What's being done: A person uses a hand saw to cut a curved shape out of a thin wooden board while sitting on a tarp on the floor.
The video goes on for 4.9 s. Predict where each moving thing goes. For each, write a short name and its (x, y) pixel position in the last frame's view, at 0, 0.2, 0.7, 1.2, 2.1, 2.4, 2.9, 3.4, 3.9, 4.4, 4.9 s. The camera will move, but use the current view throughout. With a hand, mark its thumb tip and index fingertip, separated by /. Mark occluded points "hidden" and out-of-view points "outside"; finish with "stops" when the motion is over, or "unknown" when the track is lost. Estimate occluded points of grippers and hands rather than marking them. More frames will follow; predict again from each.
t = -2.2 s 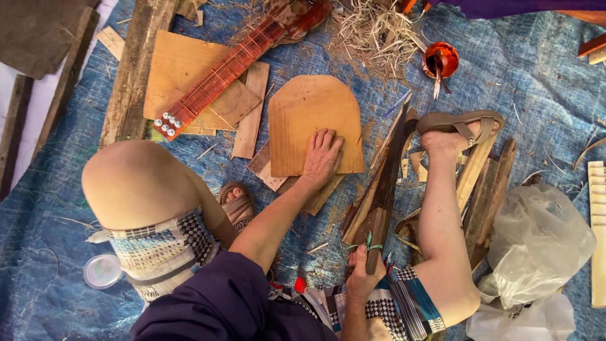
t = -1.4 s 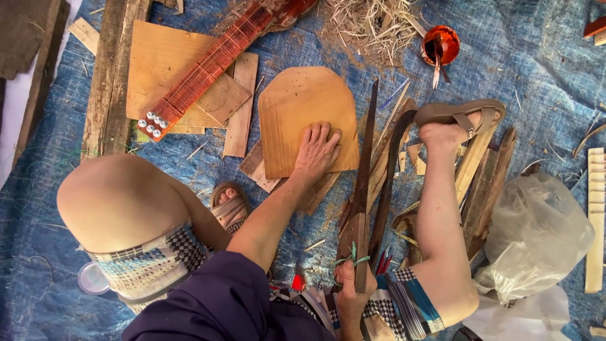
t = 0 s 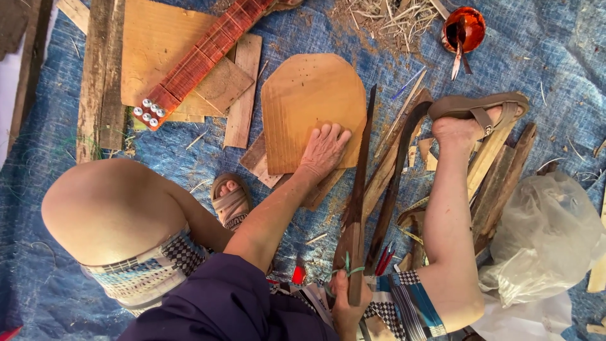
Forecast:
hand saw with wooden handle: (356, 207) (363, 173) (364, 165) (361, 184) (357, 205) (367, 158) (360, 185) (361, 197) (367, 202) (369, 194) (365, 179)
right hand: (340, 273)/(336, 277) (347, 237)/(344, 246) (349, 224)/(343, 238) (349, 248)/(346, 252) (345, 263)/(335, 286) (348, 213)/(342, 229) (340, 241)/(336, 249) (346, 266)/(342, 272) (354, 276)/(352, 281) (359, 267)/(355, 279) (346, 246)/(343, 257)

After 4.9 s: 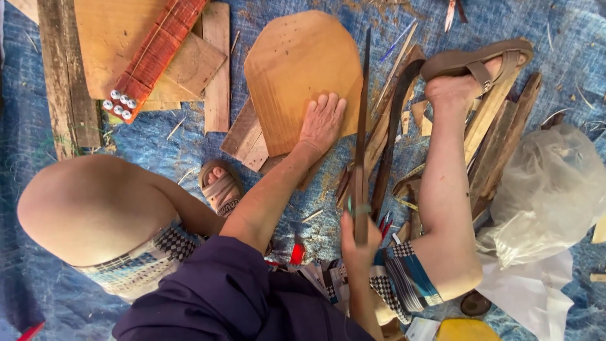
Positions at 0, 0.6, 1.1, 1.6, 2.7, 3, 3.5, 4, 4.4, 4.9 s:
hand saw with wooden handle: (361, 152) (366, 145) (358, 172) (361, 181) (372, 180) (360, 183) (368, 172) (363, 169) (368, 165) (402, 170)
thin wooden board with rounded top: (305, 82) (315, 88) (314, 83) (311, 86) (304, 84) (304, 84) (310, 79) (308, 72) (302, 69) (301, 69)
left hand: (338, 112)/(339, 106) (344, 122)/(343, 118) (341, 116)/(342, 111) (341, 114)/(342, 110) (339, 116)/(336, 113) (339, 111)/(336, 110) (341, 113)/(341, 107) (339, 110)/(341, 103) stops
right hand: (344, 223)/(342, 234) (348, 210)/(342, 228) (339, 238)/(336, 243) (337, 251)/(334, 257) (368, 257)/(362, 259) (348, 257)/(345, 259) (354, 244)/(352, 252) (347, 236)/(345, 244) (365, 242)/(363, 249) (395, 270)/(390, 269)

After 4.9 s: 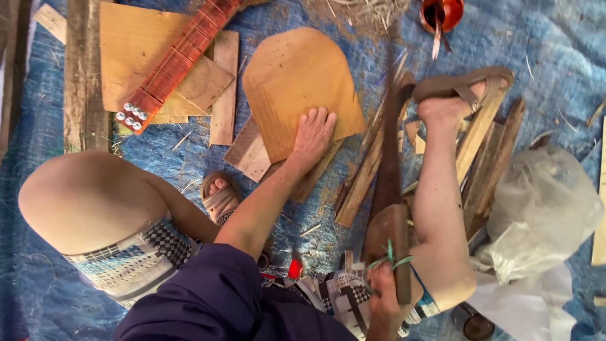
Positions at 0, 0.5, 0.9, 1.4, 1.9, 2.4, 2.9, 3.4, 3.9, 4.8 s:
hand saw with wooden handle: (388, 180) (381, 163) (374, 165) (376, 162) (360, 172) (358, 174) (359, 175) (357, 176) (359, 166) (357, 135)
left hand: (331, 128)/(331, 123) (327, 132)/(331, 119) (331, 130)/(345, 115) (328, 125)/(331, 113) (334, 126)/(334, 112) stops
right hand: (383, 275)/(378, 274) (363, 217)/(360, 223) (357, 213)/(354, 224) (361, 225)/(359, 226) (352, 238)/(349, 234) (349, 241)/(348, 248) (350, 241)/(349, 251) (349, 243)/(347, 249) (350, 232)/(348, 239) (348, 199)/(345, 208)

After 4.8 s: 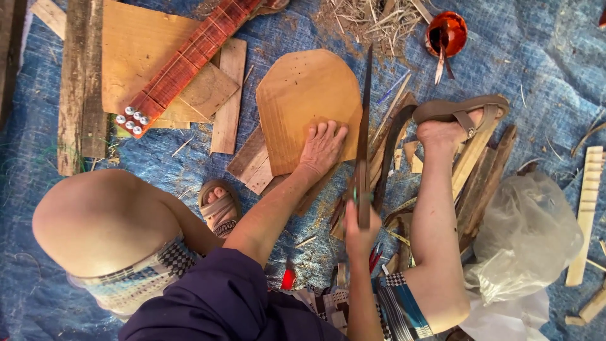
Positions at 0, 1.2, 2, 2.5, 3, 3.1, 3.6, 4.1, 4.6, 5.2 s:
hand saw with wooden handle: (363, 150) (361, 207) (365, 208) (356, 210) (352, 211) (358, 196) (368, 156) (362, 167) (353, 192) (355, 180)
left hand: (336, 138)/(341, 125) (348, 139)/(344, 111) (346, 144)/(344, 127) (346, 141)/(338, 135) (348, 142)/(338, 139) (348, 143)/(338, 140) (348, 145)/(340, 141) (346, 144)/(338, 139) (344, 142)/(337, 139) (344, 138)/(336, 136)
right hand: (350, 214)/(346, 222) (346, 278)/(343, 279) (350, 278)/(347, 286) (335, 279)/(332, 286) (335, 268)/(328, 285) (341, 257)/(335, 275) (351, 214)/(345, 233) (340, 221)/(337, 230) (334, 252)/(330, 259) (337, 246)/(335, 247)

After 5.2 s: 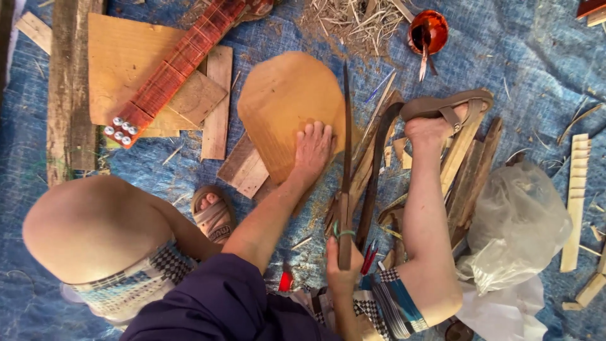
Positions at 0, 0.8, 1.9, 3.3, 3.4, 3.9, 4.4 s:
hand saw with wooden handle: (346, 176) (353, 190) (352, 177) (356, 140) (347, 168) (345, 192) (347, 193)
right hand: (332, 243)/(331, 244) (341, 255)/(336, 264) (347, 243)/(343, 251) (341, 207)/(339, 215) (334, 229)/(331, 240) (331, 251)/(327, 257) (333, 255)/(330, 263)

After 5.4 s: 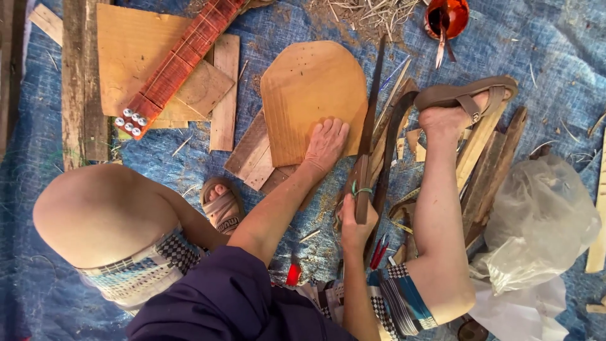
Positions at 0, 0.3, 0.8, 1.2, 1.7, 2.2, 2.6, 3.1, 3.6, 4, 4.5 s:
hand saw with wooden handle: (365, 142) (360, 171) (352, 184) (362, 185) (366, 188) (387, 189) (381, 187) (376, 186) stops
thin wooden board with rounded top: (314, 103) (312, 102) (307, 103) (310, 93) (297, 110) (301, 109) (300, 102) (299, 100) (302, 100) (305, 99) (303, 103)
left hand: (343, 135)/(342, 132) (342, 132)/(342, 129) (341, 130)/(341, 127) (337, 126)/(338, 127) (326, 138)/(320, 138) (317, 149)/(316, 145) (260, 124)/(244, 117) (257, 121)/(255, 122) (260, 124)/(257, 123) (264, 123)/(254, 120) (262, 135)/(257, 142)
right hand: (348, 203)/(341, 221) (343, 236)/(341, 244) (333, 251)/(330, 254) (347, 255)/(346, 259) (350, 260)/(349, 267) (366, 244)/(362, 250) (364, 240)/(360, 247) (362, 237)/(358, 244) (362, 237)/(359, 244) (363, 236)/(360, 242) (362, 233)/(359, 238)

